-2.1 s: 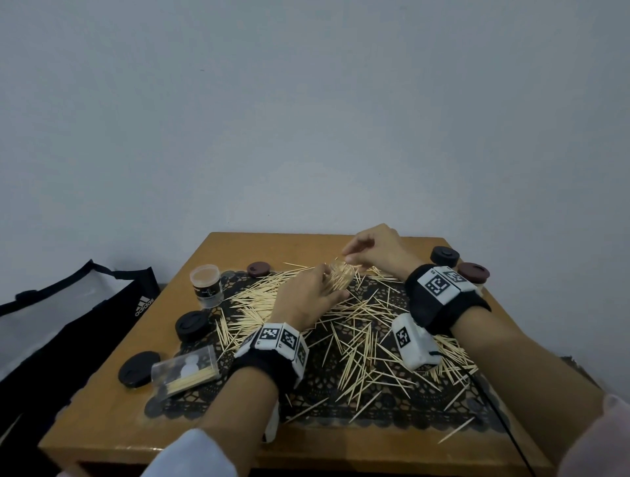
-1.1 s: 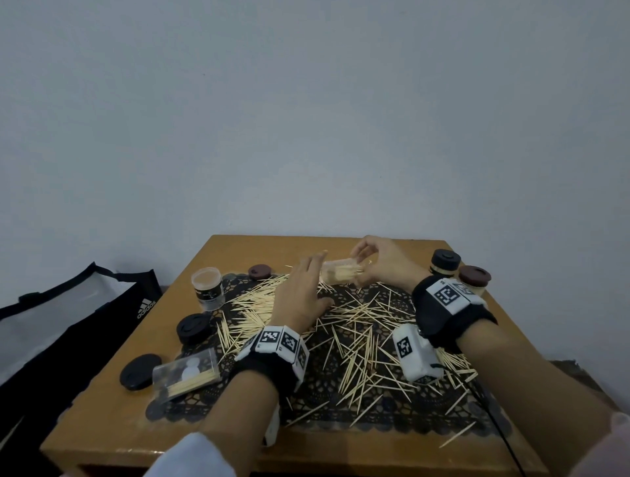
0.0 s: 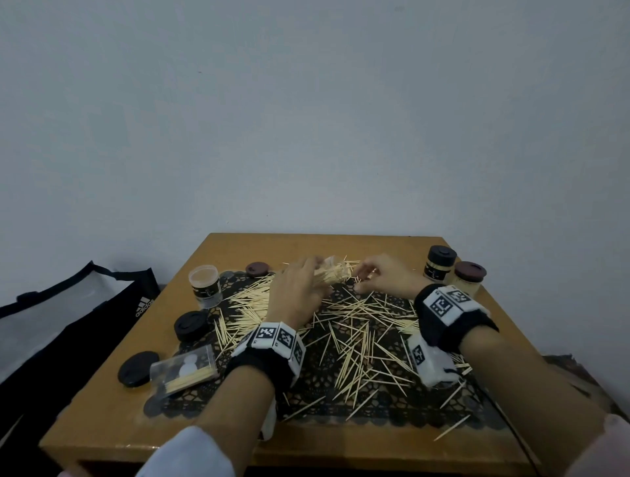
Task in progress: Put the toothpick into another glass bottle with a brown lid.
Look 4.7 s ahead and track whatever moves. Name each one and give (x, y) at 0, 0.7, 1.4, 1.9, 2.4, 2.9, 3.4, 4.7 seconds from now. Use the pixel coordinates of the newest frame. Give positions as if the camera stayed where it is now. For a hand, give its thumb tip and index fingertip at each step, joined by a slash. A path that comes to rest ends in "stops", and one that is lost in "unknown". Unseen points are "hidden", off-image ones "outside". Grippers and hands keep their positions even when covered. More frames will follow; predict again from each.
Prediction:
clear toothpick bottle: (331, 274) (326, 272) (327, 275) (326, 276) (320, 278) (317, 282) (310, 278) (342, 285)
small bunch of toothpicks: hidden hidden (347, 319) (343, 321) (342, 319) (346, 313) (346, 290) (352, 277)
left hand: (332, 287)/(322, 259) (338, 285)/(320, 264) (338, 288)/(320, 267) (338, 290)/(320, 268) (326, 292)/(314, 266) (316, 295)/(310, 269) (307, 290)/(299, 265) (345, 304)/(337, 276)
right hand: (352, 292)/(350, 275) (355, 347)/(342, 297) (351, 343)/(339, 308) (349, 322)/(347, 318) (350, 318)/(350, 316) (350, 311)/(351, 309) (353, 285)/(355, 291) (353, 277)/(352, 275)

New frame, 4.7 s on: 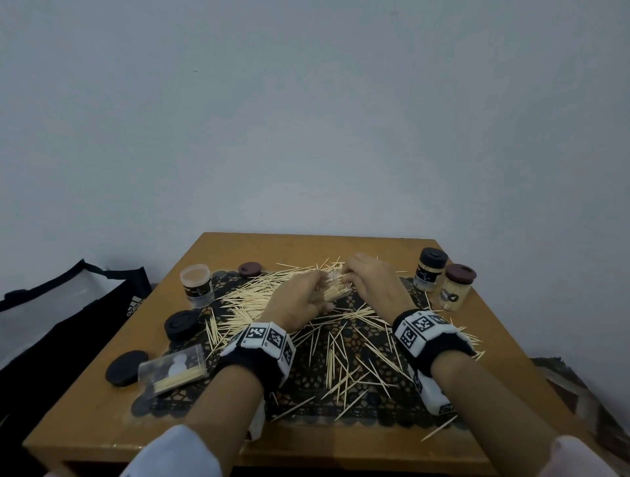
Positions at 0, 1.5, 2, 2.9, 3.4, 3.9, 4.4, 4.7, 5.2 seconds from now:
clear toothpick bottle: (334, 286) (331, 283) (325, 278) (312, 280) (311, 282) (306, 281) (306, 281) (326, 282) (329, 282)
small bunch of toothpicks: hidden hidden hidden (340, 313) (339, 314) (344, 277) (345, 269) (336, 276) (335, 272)
left hand: (336, 304)/(329, 277) (332, 299)/(323, 271) (331, 292)/(317, 274) (326, 290)/(305, 276) (321, 295)/(304, 277) (296, 292)/(296, 268) (300, 292)/(298, 268) (327, 301)/(319, 273) (333, 299)/(323, 277)
right hand: (345, 278)/(344, 276) (349, 277)/(341, 274) (362, 281)/(339, 249) (344, 315)/(344, 308) (345, 304)/(346, 306) (347, 273)/(349, 275) (347, 275)/(348, 272) (342, 281)/(340, 278) (350, 277)/(335, 267)

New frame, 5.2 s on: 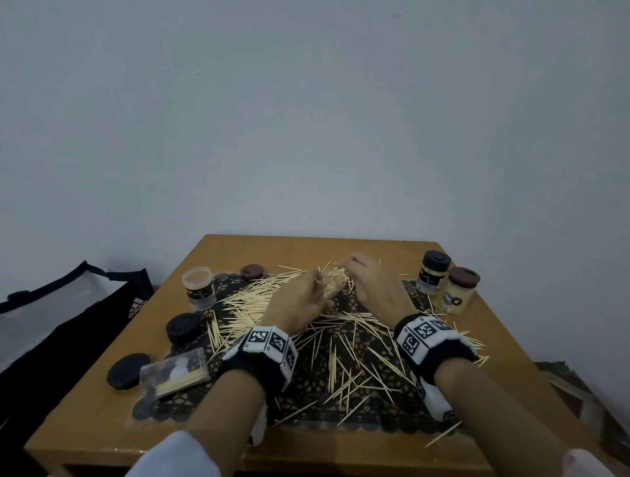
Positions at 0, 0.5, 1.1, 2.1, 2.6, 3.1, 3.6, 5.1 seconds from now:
clear toothpick bottle: (332, 285) (337, 289) (314, 283) (309, 284) (327, 286) (337, 291) (340, 293) (328, 282)
small bunch of toothpicks: hidden hidden (332, 321) (331, 276) (334, 279) hidden hidden hidden
left hand: (335, 302)/(325, 280) (341, 309)/(333, 283) (324, 292)/(308, 275) (307, 296)/(300, 273) (333, 304)/(325, 278) (344, 310)/(332, 286) (346, 311)/(337, 288) (324, 298)/(322, 256)
right hand: (352, 280)/(338, 270) (346, 279)/(344, 275) (333, 330)/(333, 312) (350, 291)/(339, 281) (343, 289)/(336, 280) (345, 282)/(340, 276) (338, 274)/(349, 270) (334, 295)/(336, 271)

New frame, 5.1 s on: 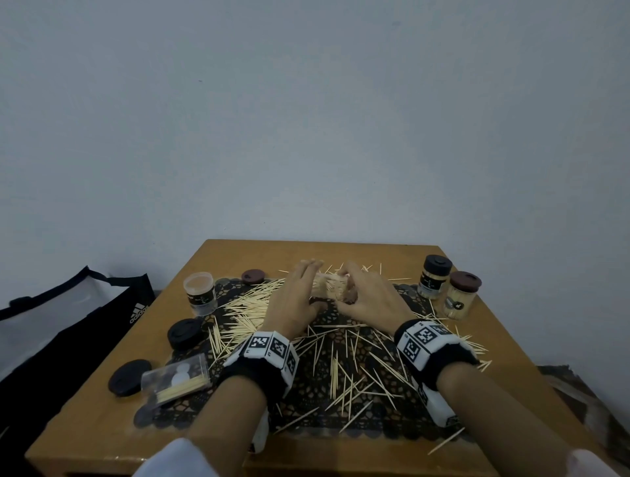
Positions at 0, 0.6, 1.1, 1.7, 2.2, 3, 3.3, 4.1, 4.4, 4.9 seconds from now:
clear toothpick bottle: (330, 287) (326, 291) (328, 296) stops
small bunch of toothpicks: hidden hidden hidden hidden (416, 342) (416, 343) (415, 341) (391, 320) (384, 308) (380, 303)
left hand: (325, 303)/(323, 261) (333, 306)/(323, 279) (336, 310)/(325, 285) (335, 312)/(323, 287) stops
right hand: (335, 300)/(338, 276) (360, 324)/(378, 292) (387, 347)/(398, 300) (409, 355)/(416, 312) (412, 368)/(432, 318) (421, 356)/(423, 338) (424, 348)/(422, 337) (415, 327)/(406, 315) (404, 309)/(398, 301) (396, 307)/(395, 305)

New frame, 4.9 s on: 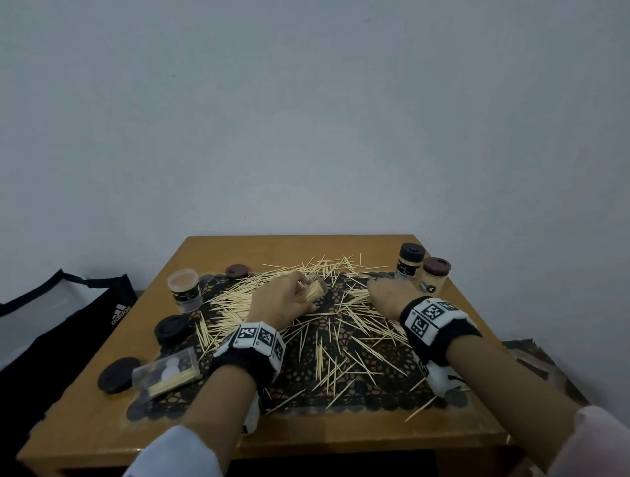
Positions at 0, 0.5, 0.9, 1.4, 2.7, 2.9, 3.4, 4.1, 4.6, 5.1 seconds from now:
clear toothpick bottle: (312, 291) (316, 289) (314, 288) (309, 287) (321, 288) (323, 287) (321, 286) (316, 281) (321, 285) (324, 281)
small bunch of toothpicks: (360, 290) (340, 277) (335, 279) (329, 280) (330, 278) (327, 278) (325, 276) (324, 269) stops
left hand: (318, 304)/(307, 279) (323, 302)/(312, 280) (323, 302)/(312, 278) (317, 300)/(306, 277) (329, 302)/(318, 274) (330, 302)/(317, 274) (328, 301)/(312, 276) (327, 292)/(309, 275) (331, 298)/(314, 275) (334, 295)/(317, 277)
right hand: (375, 293)/(373, 291) (344, 282)/(352, 289) (347, 282)/(352, 286) (341, 280)/(347, 283) (343, 275)/(345, 278) (338, 277)/(339, 275) (335, 284)/(322, 269) (333, 271)/(326, 268) (330, 264)/(319, 265) (328, 260)/(321, 256)

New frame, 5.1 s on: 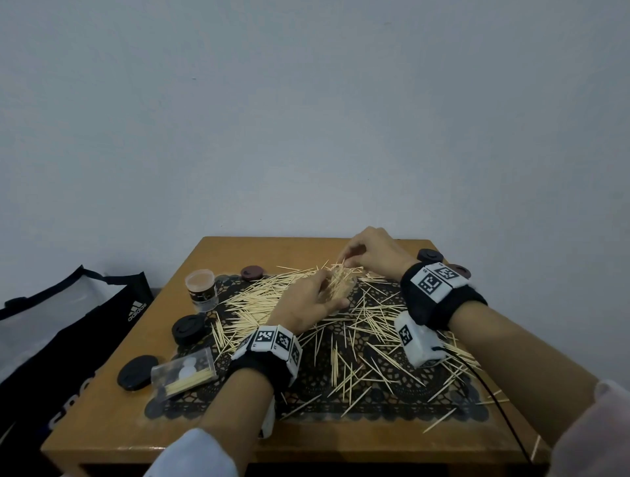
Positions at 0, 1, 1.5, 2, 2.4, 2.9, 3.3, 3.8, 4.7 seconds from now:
clear toothpick bottle: (341, 285) (340, 286) (336, 283) (332, 279) (333, 286) (331, 290) (331, 293) (332, 294) (317, 292)
small bunch of toothpicks: hidden hidden hidden hidden hidden (367, 317) (368, 318) (365, 315) (353, 289)
left hand: (351, 300)/(333, 281) (348, 299)/(336, 275) (344, 295)/(332, 270) (330, 298)/(322, 254) (337, 303)/(329, 274) (338, 306)/(327, 279) (338, 307)/(327, 280) (339, 308)/(328, 283) (321, 305)/(316, 280)
right hand: (345, 264)/(338, 260) (345, 274)/(343, 270) (337, 264)/(336, 264) (352, 288)/(341, 270) (346, 295)/(344, 267) (370, 329)/(368, 302) (374, 327)/(377, 314) (376, 312)/(376, 308) (365, 284)/(367, 292)

